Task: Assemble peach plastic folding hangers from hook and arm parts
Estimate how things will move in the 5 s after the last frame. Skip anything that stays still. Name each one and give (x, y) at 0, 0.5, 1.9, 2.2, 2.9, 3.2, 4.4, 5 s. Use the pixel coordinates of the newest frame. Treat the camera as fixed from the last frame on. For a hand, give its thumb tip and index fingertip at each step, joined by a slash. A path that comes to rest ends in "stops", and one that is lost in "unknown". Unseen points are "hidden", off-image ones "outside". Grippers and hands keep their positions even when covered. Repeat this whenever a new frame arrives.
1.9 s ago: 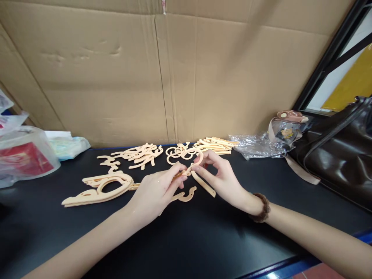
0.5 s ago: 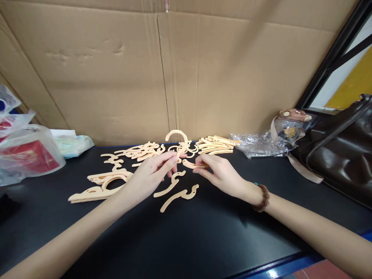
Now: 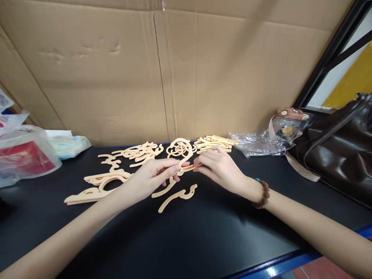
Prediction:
peach folding hanger body with hook: (181, 168) (179, 175) (181, 167) (179, 157) (167, 154) (171, 156) (215, 153) (216, 153)
peach notched hanger end piece: (166, 189) (166, 189) (166, 189) (166, 189) (166, 189) (166, 189) (171, 174) (169, 165)
left hand: (181, 168)/(184, 176) (183, 176)/(182, 189) (181, 168)/(187, 164) (181, 162)/(185, 154) (169, 150)/(172, 143) (173, 156)/(177, 146) (171, 173)/(172, 178) (177, 165)/(174, 173)

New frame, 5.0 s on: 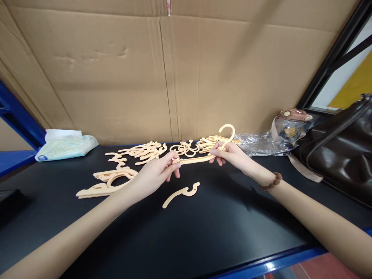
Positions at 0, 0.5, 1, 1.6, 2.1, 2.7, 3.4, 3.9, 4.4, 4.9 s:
peach folding hanger body with hook: (218, 152) (218, 152) (217, 159) (220, 152) (220, 155) (219, 158) (217, 155) (215, 156) (202, 143) (185, 154)
peach notched hanger end piece: (173, 163) (173, 175) (166, 198) (159, 182) (164, 192) (164, 199) (177, 182) (154, 182) (121, 181) (74, 181)
left hand: (181, 163)/(177, 170) (183, 163)/(189, 169) (192, 186)/(190, 202) (179, 165)/(186, 181) (187, 180)/(198, 196) (192, 189)/(189, 206) (194, 181)/(182, 192) (185, 173)/(177, 180) (168, 159)/(164, 163) (190, 181)/(206, 170)
right hand: (209, 150)/(214, 156) (211, 152)/(215, 157) (209, 161)/(214, 165) (211, 153)/(217, 160) (211, 158)/(217, 163) (211, 161)/(217, 165) (208, 158)/(214, 164) (206, 156)/(210, 163) (211, 148)/(215, 157) (198, 176)/(202, 168)

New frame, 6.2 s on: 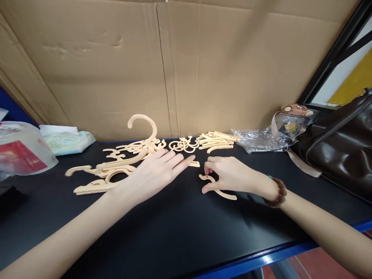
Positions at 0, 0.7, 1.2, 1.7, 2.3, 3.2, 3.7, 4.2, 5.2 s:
peach folding hanger body with hook: (149, 144) (150, 144) (143, 149) (141, 164) (141, 169) (144, 179) (144, 180) (144, 177) (187, 124)
peach notched hanger end piece: (84, 168) (83, 179) (75, 191) (78, 193) (85, 188) (63, 199) (61, 203) (76, 189) (128, 144)
peach notched hanger end piece: (218, 190) (228, 202) (223, 195) (212, 165) (207, 154) (197, 166) (197, 171) (207, 167) (235, 139)
left hand: (171, 165)/(189, 158) (169, 171)/(191, 163) (170, 173)/(186, 165) (170, 173)/(185, 169) (186, 170)/(187, 168) (187, 173)/(184, 178) (189, 177)/(185, 180) (186, 176)/(191, 176) (112, 130)/(132, 133)
right hand: (202, 186)/(208, 177) (217, 203)/(215, 189) (215, 188)/(214, 188) (204, 163)/(204, 161) (203, 162)/(205, 165) (211, 173)/(203, 178) (209, 176)/(205, 182) (198, 176)/(201, 178) (222, 139)/(229, 148)

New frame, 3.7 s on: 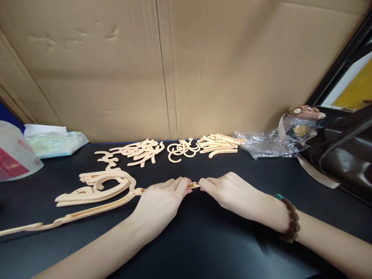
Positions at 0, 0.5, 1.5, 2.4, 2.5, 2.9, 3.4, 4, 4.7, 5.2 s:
peach folding hanger body with hook: (136, 191) (136, 188) (187, 126) (166, 143) (164, 140) (171, 146) (183, 148) (191, 152) (194, 172) (195, 175)
peach notched hanger end piece: (20, 229) (43, 209) (117, 149) hidden hidden hidden hidden hidden hidden hidden
peach notched hanger end piece: (199, 185) (211, 183) (245, 146) (229, 138) (230, 135) (231, 137) (227, 142) (224, 143) hidden hidden
left hand: (190, 188)/(185, 190) (185, 187)/(191, 187) (99, 132)/(125, 135) (165, 159)/(162, 157) (164, 158)/(161, 154) (165, 160)/(165, 154) (167, 161)/(169, 153) (173, 169)/(170, 160) (186, 186)/(183, 171) (184, 185)/(189, 153)
right hand: (212, 186)/(208, 193) (200, 188)/(203, 189) (228, 145)/(235, 154) (222, 147)/(222, 147) (219, 151)/(221, 158) (216, 143)/(210, 150) (211, 152)/(211, 147) (224, 139)/(222, 146) (201, 179)/(196, 170) (202, 181)/(194, 167)

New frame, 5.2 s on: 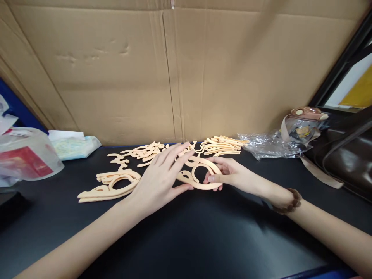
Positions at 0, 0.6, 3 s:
peach folding hanger body with hook: (201, 174) (199, 186) (115, 183)
left hand: (191, 183)/(195, 153) (195, 201)/(202, 171) (157, 158)/(156, 162)
right hand: (207, 179)/(200, 166) (205, 185)/(195, 177) (203, 189)/(198, 188)

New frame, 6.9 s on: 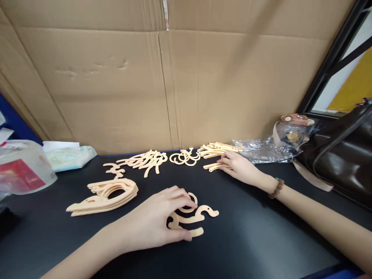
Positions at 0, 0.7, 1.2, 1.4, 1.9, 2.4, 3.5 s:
long peach hanger arm: (217, 164) (210, 197) (207, 189) (206, 189) (206, 189) (207, 189) (209, 189)
long peach hanger arm: (221, 167) (227, 219) (222, 197) (210, 193) stops
left hand: (192, 236)/(198, 213) (187, 221)/(197, 211) (177, 200)/(182, 204) (167, 192)/(171, 202) (178, 194)/(177, 198) (165, 183)/(154, 196) (181, 196)/(182, 197)
right hand: (220, 166)/(218, 165) (213, 209)/(203, 190) (213, 197)/(208, 190) (213, 224)/(210, 210) (212, 216)/(205, 207) (215, 195)/(218, 195) (210, 197)/(217, 197)

